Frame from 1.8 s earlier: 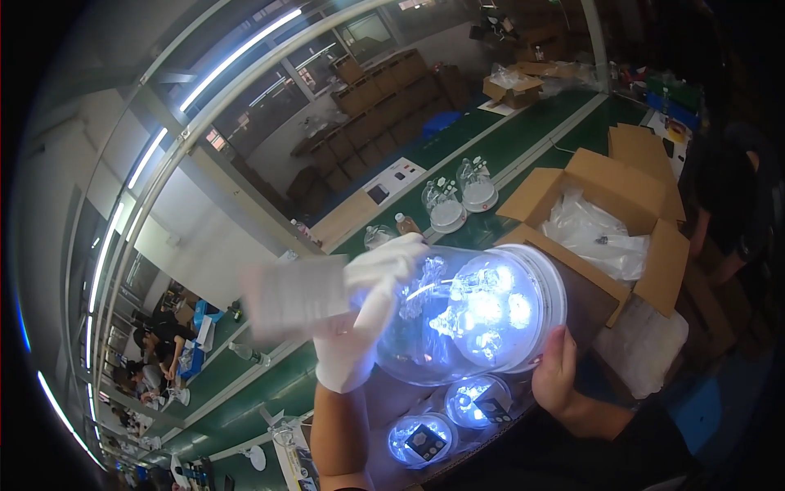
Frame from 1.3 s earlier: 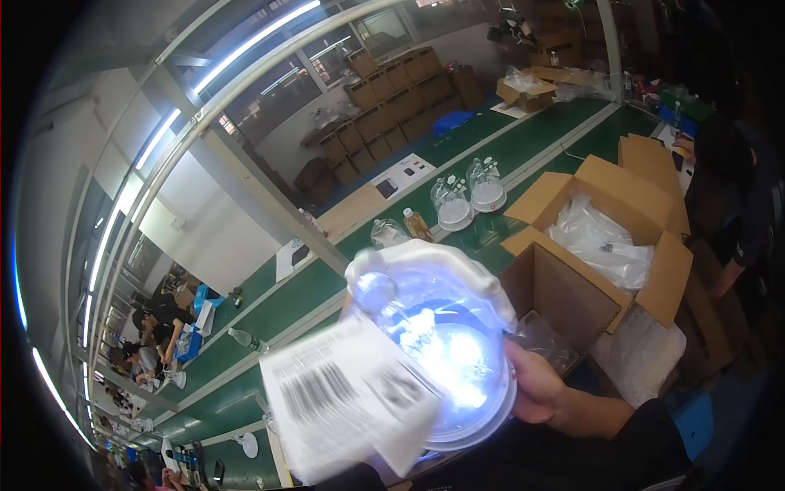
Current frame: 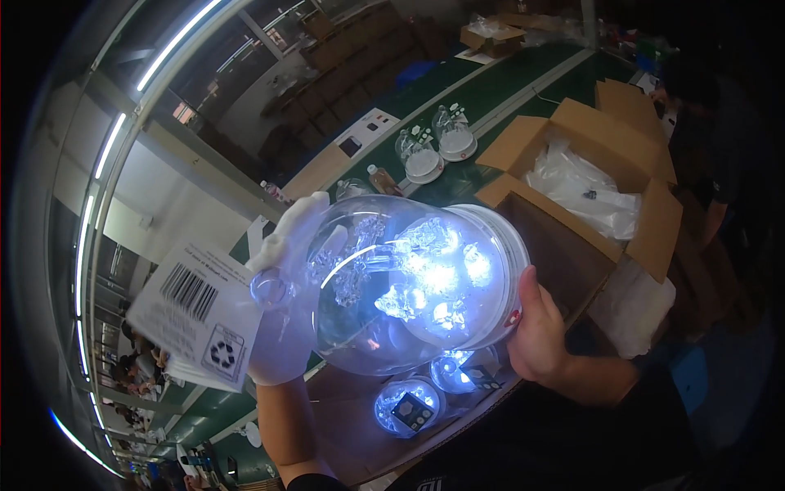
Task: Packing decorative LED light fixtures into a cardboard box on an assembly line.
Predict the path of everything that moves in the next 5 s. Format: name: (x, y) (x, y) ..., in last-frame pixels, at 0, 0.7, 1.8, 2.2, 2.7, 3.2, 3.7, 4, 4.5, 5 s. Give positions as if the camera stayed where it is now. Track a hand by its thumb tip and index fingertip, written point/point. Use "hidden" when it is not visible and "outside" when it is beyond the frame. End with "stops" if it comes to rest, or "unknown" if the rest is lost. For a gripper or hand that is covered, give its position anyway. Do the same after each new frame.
lit clear cloche with green tag: (411, 285) (443, 260) (500, 312) (499, 307) (506, 313) (511, 322) (513, 320) (519, 323) (519, 314) (505, 308)
left hand: (261, 339)/(274, 257) (368, 270)/(343, 229) (501, 257)/(483, 266) (500, 301)/(492, 298) (524, 328)/(520, 323) (533, 351)/(531, 344) (535, 345)/(534, 341) (536, 347)/(535, 345) (524, 331)/(520, 330) (490, 319)/(479, 315)
right hand: (528, 267)/(479, 265) (557, 250)/(514, 249) (591, 356)/(575, 323) (524, 265)/(525, 262) (539, 287)/(528, 283) (544, 292)/(541, 289) (531, 291)/(532, 285) (533, 289)/(526, 283) (538, 281)/(532, 269) (568, 310)/(570, 310)

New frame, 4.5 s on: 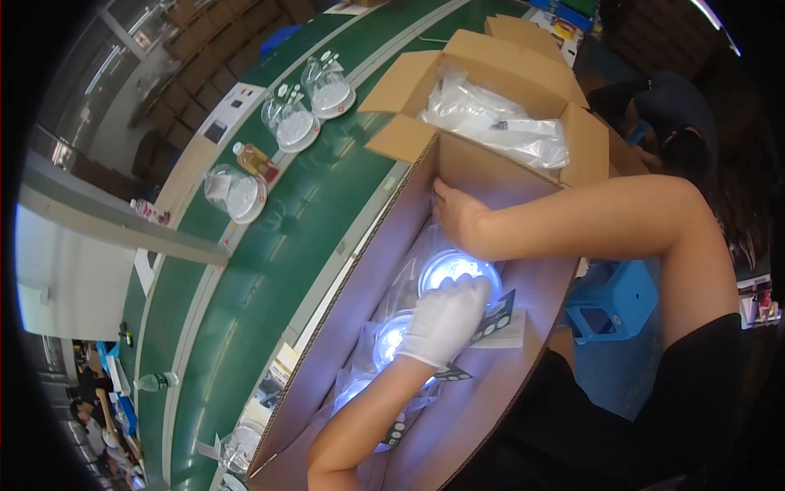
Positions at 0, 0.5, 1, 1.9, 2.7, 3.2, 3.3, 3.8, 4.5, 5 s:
lit clear cloche with green tag: (459, 277) (435, 281) (435, 275) (429, 279) (446, 269) (445, 266) (447, 264) (450, 267) (444, 260) (455, 266)
left hand: (472, 296)/(467, 295) (428, 294)/(413, 294) (426, 295)/(414, 292) (420, 299)/(416, 289) (445, 264)/(430, 262) (460, 279)/(454, 270) (461, 276)/(458, 269) (461, 268)/(444, 248) (503, 266)/(493, 240) (435, 354)/(417, 321)
right hand: (466, 230)/(454, 218) (518, 258)/(518, 256) (493, 264)/(489, 263) (502, 252)/(494, 255) (526, 284)/(529, 266) (504, 252)/(505, 248) (498, 247)/(499, 243) (524, 191)/(508, 181) (589, 196)/(539, 184) (531, 146)/(531, 121)

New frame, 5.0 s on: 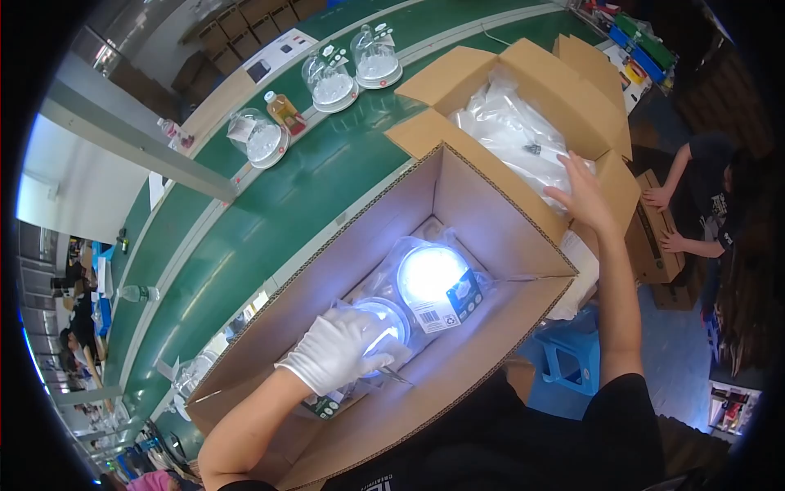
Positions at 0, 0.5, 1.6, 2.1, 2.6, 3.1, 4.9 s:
clear plastic bag: hidden hidden (524, 150) (524, 143) (531, 131) (572, 91) (295, 146)
left hand: (384, 355)/(378, 319) (458, 303)/(470, 291) (451, 321)/(462, 314) (387, 390)/(399, 339) (395, 363)/(396, 323) (382, 313)/(389, 292) (113, 319)/(86, 294)
right hand: (551, 182)/(560, 156) (535, 188)/(542, 173) (543, 183)/(540, 181) (555, 135)/(551, 133) (585, 79)/(585, 80) (625, 32)/(625, 25) (612, 132)/(612, 122)

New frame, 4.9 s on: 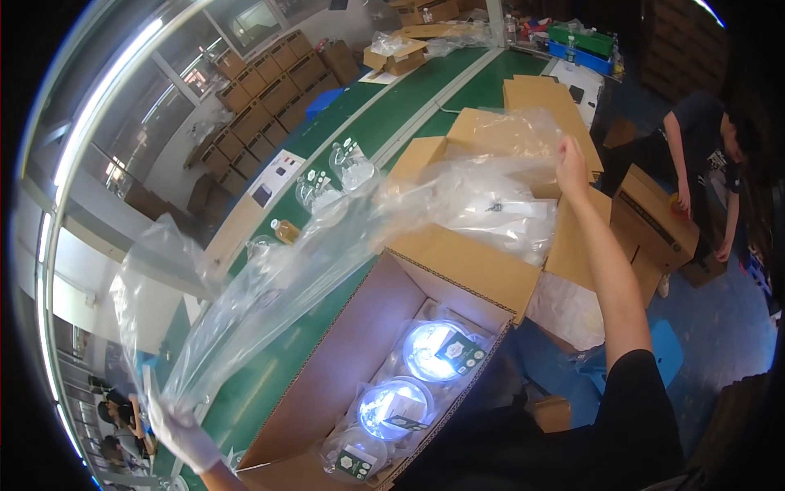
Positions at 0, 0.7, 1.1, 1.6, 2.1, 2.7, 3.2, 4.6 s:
clear plastic bag: (288, 276) (261, 448) (242, 468) (267, 455) (342, 445) (379, 411) (363, 425) (396, 398)
left hand: (172, 404)/(146, 384) outside outside outside outside (390, 460)/(369, 432) (281, 467)/(278, 468) (339, 482)/(319, 444)
right hand: (563, 157)/(559, 148) (527, 203)/(516, 194) (329, 388)/(281, 378) (395, 369)/(382, 367) (442, 400)/(454, 372) (459, 367)/(417, 350) (459, 354)/(412, 337) (388, 354)/(377, 331)

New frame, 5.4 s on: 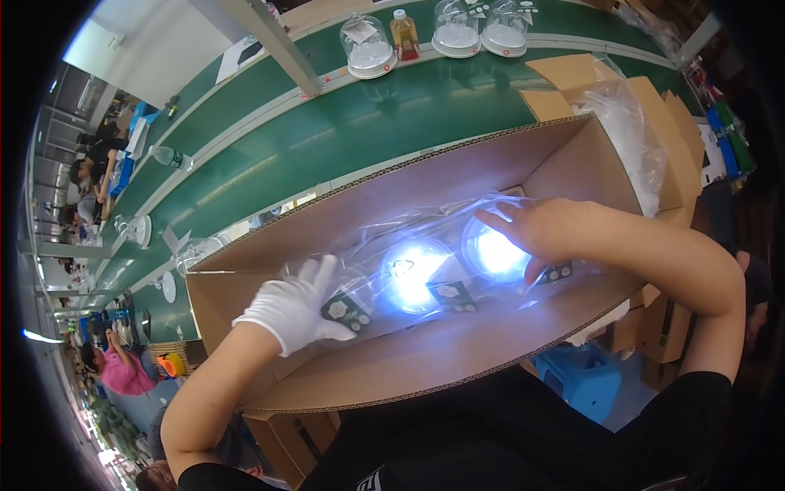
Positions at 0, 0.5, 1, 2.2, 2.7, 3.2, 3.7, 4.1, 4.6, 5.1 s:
long open cardboard box: (423, 270) (423, 270) (423, 270) (633, 375) (642, 444) (611, 417) (614, 413) (614, 415) (614, 415) hidden
left hand: (342, 330)/(326, 254) (336, 338)/(325, 263) (171, 381)/(185, 334) (467, 370)/(472, 346) (463, 356)/(468, 341) (410, 305)/(412, 294) (420, 313)/(419, 303) (404, 310)/(401, 305) (366, 329)/(364, 322) (371, 377)/(373, 376)
right hand: (536, 278)/(483, 211) (541, 271)/(469, 224) (452, 436)/(445, 389) outside (685, 452)/(674, 461) (633, 432)/(624, 439) (610, 433)/(624, 430) (615, 426)/(625, 418) (654, 362)/(658, 349) outside

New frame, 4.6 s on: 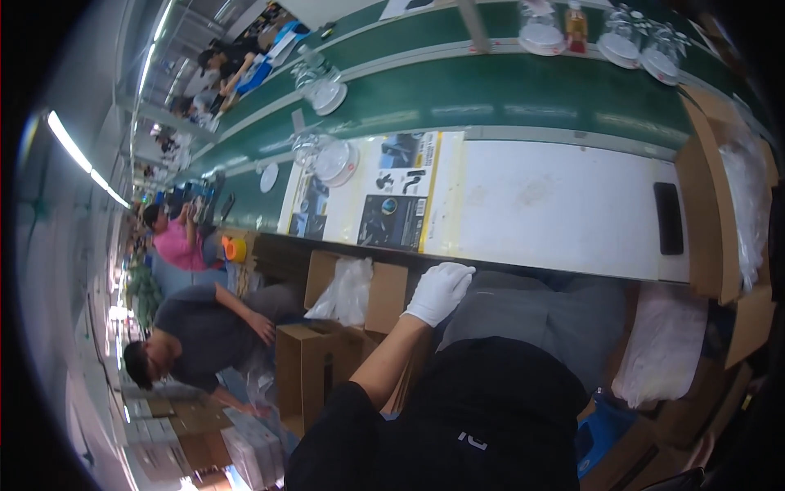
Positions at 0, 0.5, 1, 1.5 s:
left hand: (468, 278)/(470, 271) (434, 342)/(435, 343) (437, 342)/(436, 343) (437, 328)/(436, 329)
right hand: (698, 444)/(705, 433) outside unknown

